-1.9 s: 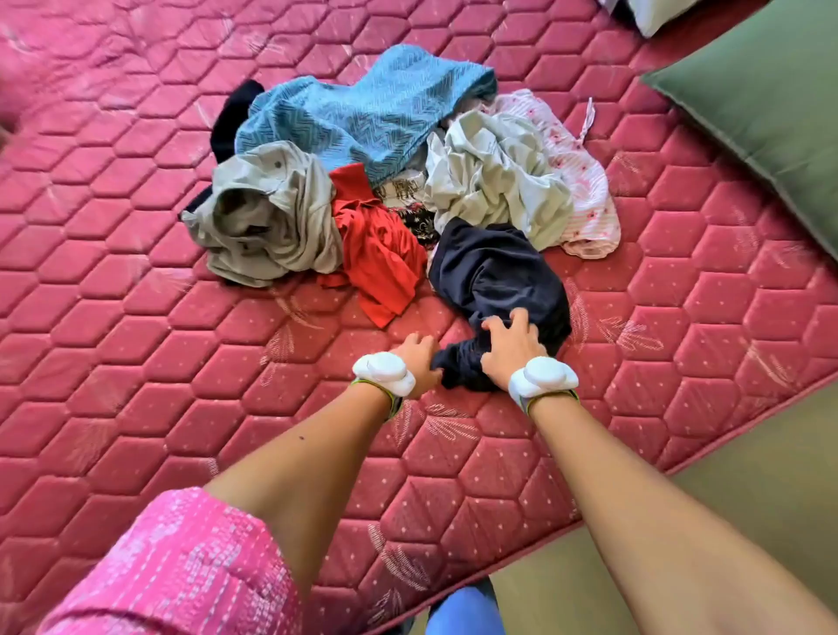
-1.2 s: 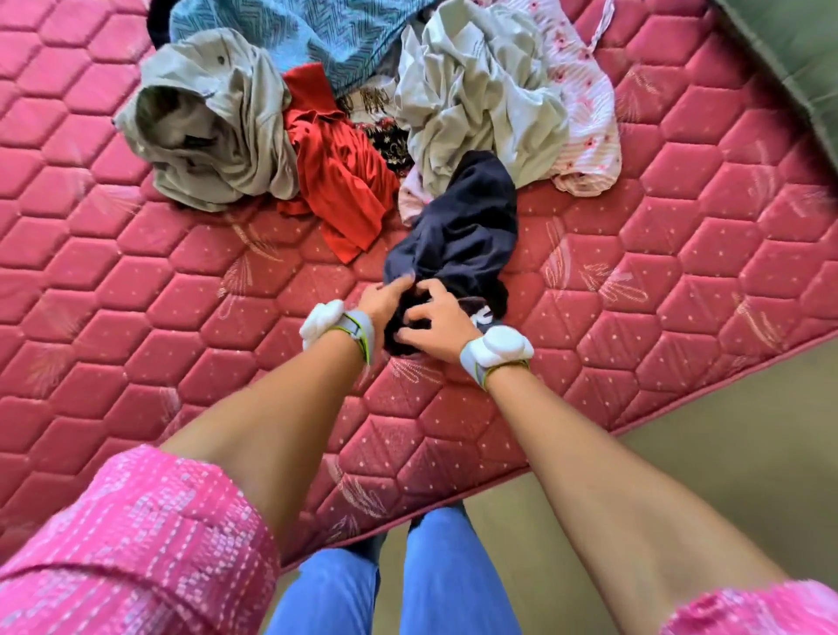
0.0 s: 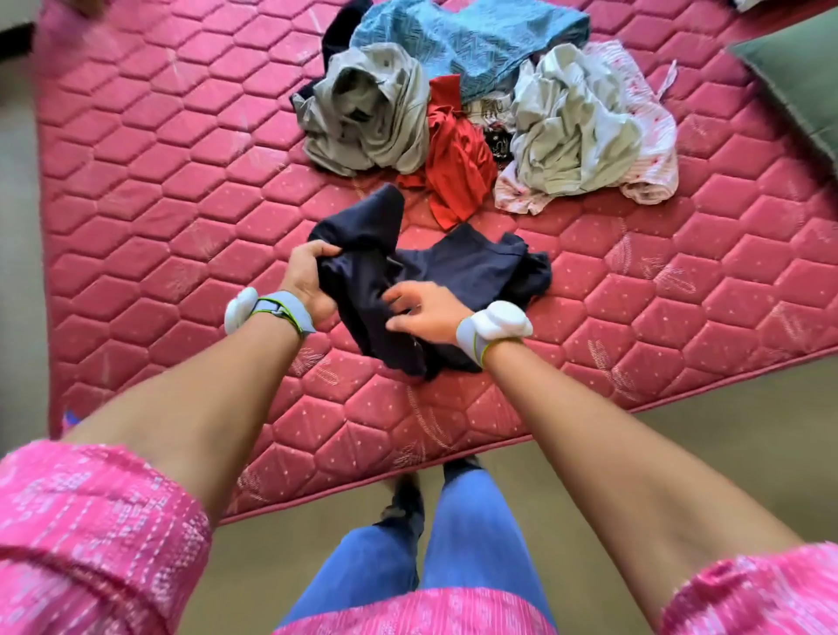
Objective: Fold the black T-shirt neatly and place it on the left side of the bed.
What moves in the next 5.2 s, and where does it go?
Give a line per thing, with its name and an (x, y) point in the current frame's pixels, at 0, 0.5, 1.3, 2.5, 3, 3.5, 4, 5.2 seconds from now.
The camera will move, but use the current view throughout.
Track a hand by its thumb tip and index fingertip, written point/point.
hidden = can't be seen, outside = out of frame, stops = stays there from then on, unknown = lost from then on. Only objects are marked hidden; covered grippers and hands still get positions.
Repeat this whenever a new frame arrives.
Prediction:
black NASA T-shirt: (412, 281) (365, 275) (388, 275) (329, 233) (309, 225) (285, 112) (321, 98) (231, 133)
left hand: (346, 252)/(368, 254) (294, 217)/(291, 201) (291, 201)/(324, 206) (236, 158)/(235, 174) (245, 167)/(242, 128) outside outside outside
right hand: (392, 326)/(385, 302) (356, 254)/(368, 254) (351, 282)/(361, 243) (341, 136)/(358, 115) (375, 109)/(319, 107) outside outside outside

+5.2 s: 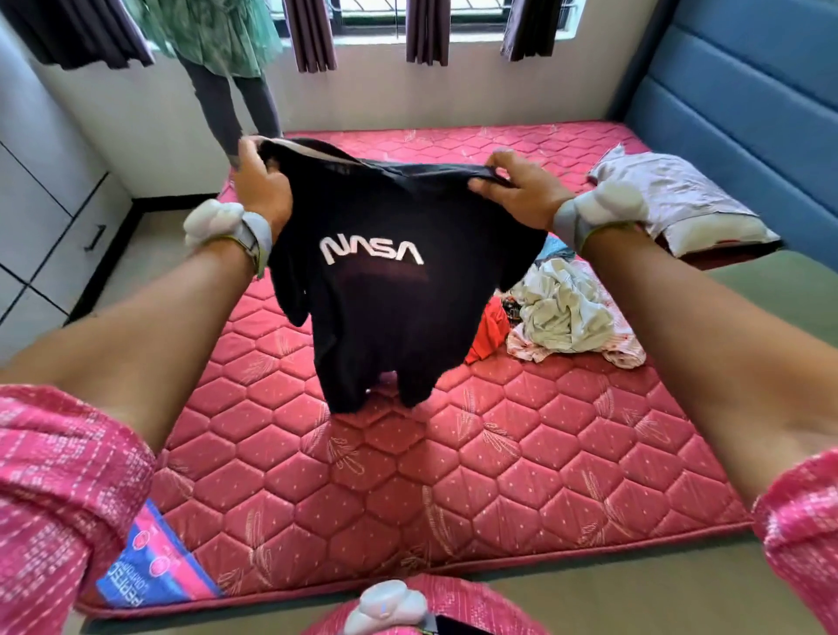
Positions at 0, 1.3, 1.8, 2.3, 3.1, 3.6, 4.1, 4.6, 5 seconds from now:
black NASA T-shirt: (390, 275) (368, 317) (390, 313) (373, 334) (340, 328) (350, 376) (355, 399) stops
left hand: (267, 158)/(262, 146) (342, 196)/(344, 198) (277, 180)/(263, 182) (205, 234)/(206, 231) (200, 355)/(190, 355) (249, 466)/(240, 458) (365, 477)/(363, 461) (443, 500)/(449, 491) (437, 405)/(436, 410)
right hand: (469, 195)/(484, 188) (391, 301)/(391, 276) (491, 276)/(483, 279) (494, 283)/(495, 284) (447, 369)/(446, 370) (461, 441)/(458, 439) (460, 458)/(451, 452) (490, 420)/(496, 424) (455, 384)/(475, 382)

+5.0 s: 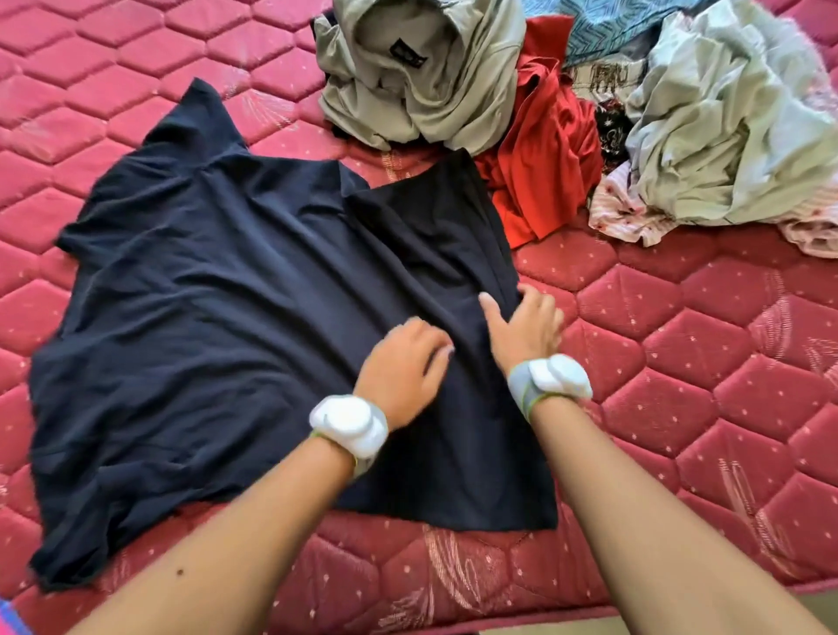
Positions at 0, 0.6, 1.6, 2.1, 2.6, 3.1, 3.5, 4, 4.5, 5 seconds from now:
black NASA T-shirt: (281, 340) (318, 318) (330, 299) (323, 306) (311, 313) (303, 320) (309, 331) (315, 341) (309, 357) (283, 367)
red garment: (543, 137) (543, 137) (582, 72) (563, 118) stops
left hand: (449, 347)/(446, 349) (420, 207)/(391, 154) (466, 196)/(465, 175) (424, 176)/(422, 147) (470, 316)/(454, 277) (487, 406)/(475, 361) (484, 476)/(483, 408) (378, 512)/(385, 477) (249, 538)/(256, 491) (109, 593)/(117, 569)
right hand: (485, 294)/(522, 288) (473, 199)/(499, 194) (481, 132)/(501, 117) (564, 175)/(577, 166) (489, 268)/(501, 260) (487, 347)/(519, 351) (586, 414)/(595, 411) (532, 459)/(562, 447) (339, 529)/(328, 507) (155, 565)/(144, 542)

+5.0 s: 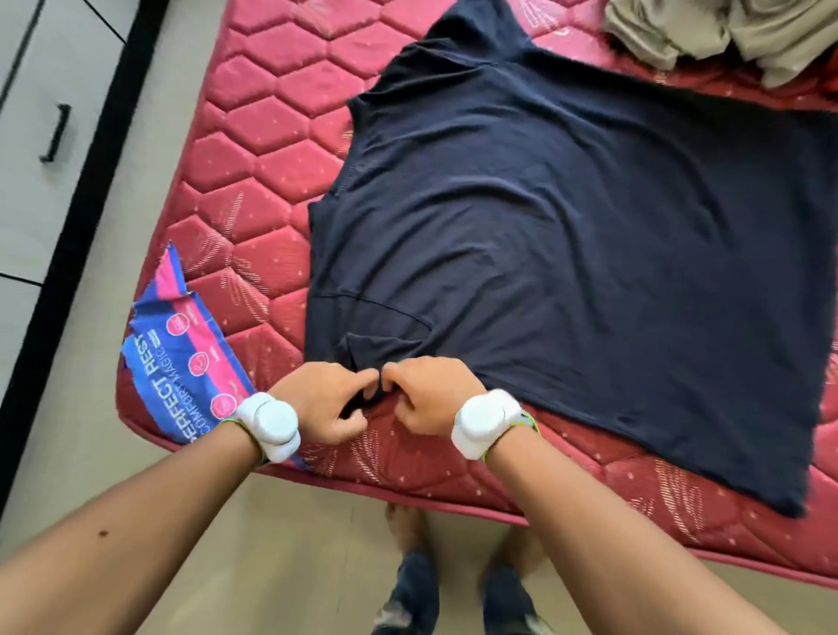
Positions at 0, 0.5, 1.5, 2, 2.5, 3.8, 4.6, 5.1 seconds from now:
black NASA T-shirt: (557, 249) (541, 246) (542, 181) (556, 152) (547, 157) (562, 182) (586, 182) (593, 180)
left hand: (364, 410)/(362, 395) (298, 297)/(291, 271) (344, 195)/(337, 211) (346, 182)/(322, 192) (332, 172)/(304, 164) (547, 269)/(547, 248) (571, 221)/(546, 219) (576, 207)/(545, 203)
right hand: (398, 400)/(387, 380) (377, 417)/(367, 401) (442, 187)/(458, 186) (431, 175)/(458, 162) (466, 137)/(472, 148) (593, 307)/(607, 290) (783, 287)/(779, 290) outside

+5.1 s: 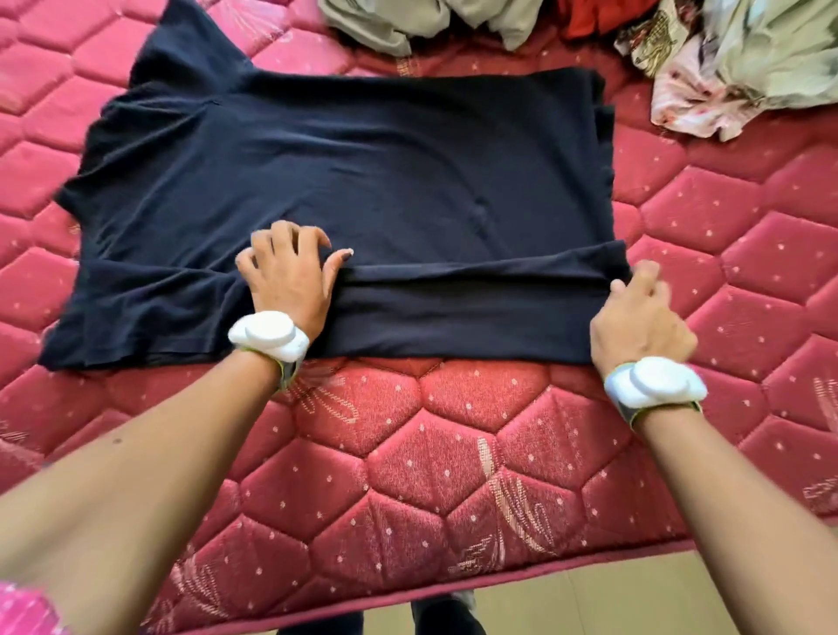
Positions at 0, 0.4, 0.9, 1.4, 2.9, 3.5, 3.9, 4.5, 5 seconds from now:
black NASA T-shirt: (347, 216) (345, 215) (353, 217) (344, 215) (344, 255) (289, 252) (281, 265) (271, 264) (289, 266)
left hand: (344, 248)/(317, 249) (424, 255)/(412, 246) (502, 164)/(487, 135) (469, 126)/(452, 95) (210, 214)/(214, 189) (38, 137)/(152, 173) (100, 174)/(93, 166) (43, 171)/(120, 227) (42, 199)/(35, 199)
right hand: (625, 286)/(648, 275) (538, 250)/(553, 247) (565, 108)/(578, 106) (592, 76)/(595, 37) (329, 208)/(325, 190) (175, 265)/(154, 280) (184, 302)/(177, 288) (192, 193)/(214, 205) (206, 200)/(225, 169)

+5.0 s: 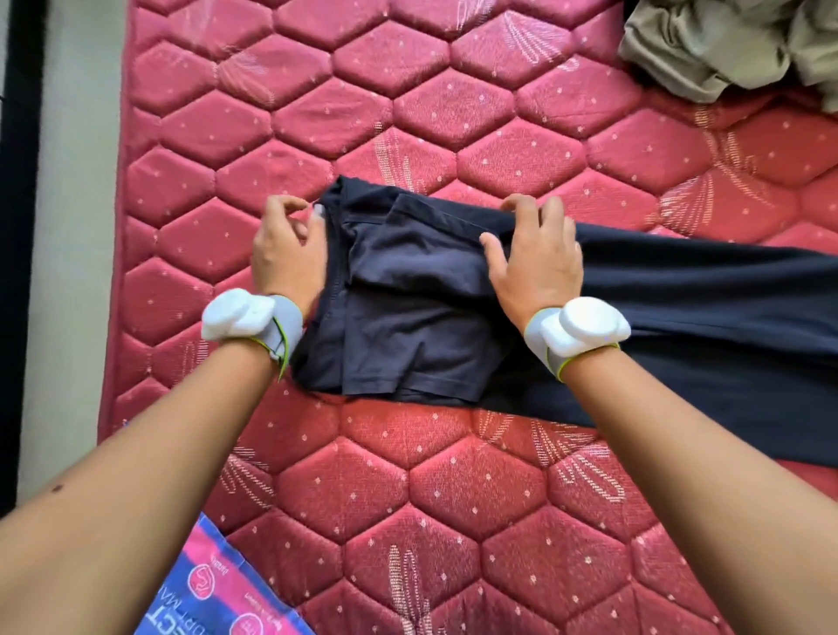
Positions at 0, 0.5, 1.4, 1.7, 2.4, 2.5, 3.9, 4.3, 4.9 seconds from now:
black NASA T-shirt: (576, 321) (563, 321) (564, 317) (576, 320) (603, 324) (600, 325) (581, 312) (534, 310) (504, 304)
left hand: (318, 210)/(302, 206) (355, 184)/(344, 189) (340, 266)/(336, 260) (422, 292)/(416, 240) (664, 265)/(641, 236) (677, 243)/(647, 224) (576, 223)/(671, 249) (534, 292)/(526, 262) (527, 237)/(535, 244)
right hand: (489, 234)/(512, 203) (498, 206)/(510, 199) (408, 275)/(432, 268) (438, 295)/(461, 243) (833, 277)/(832, 269) outside (692, 262)/(666, 221) (670, 321)/(667, 301) (602, 280)/(617, 247)

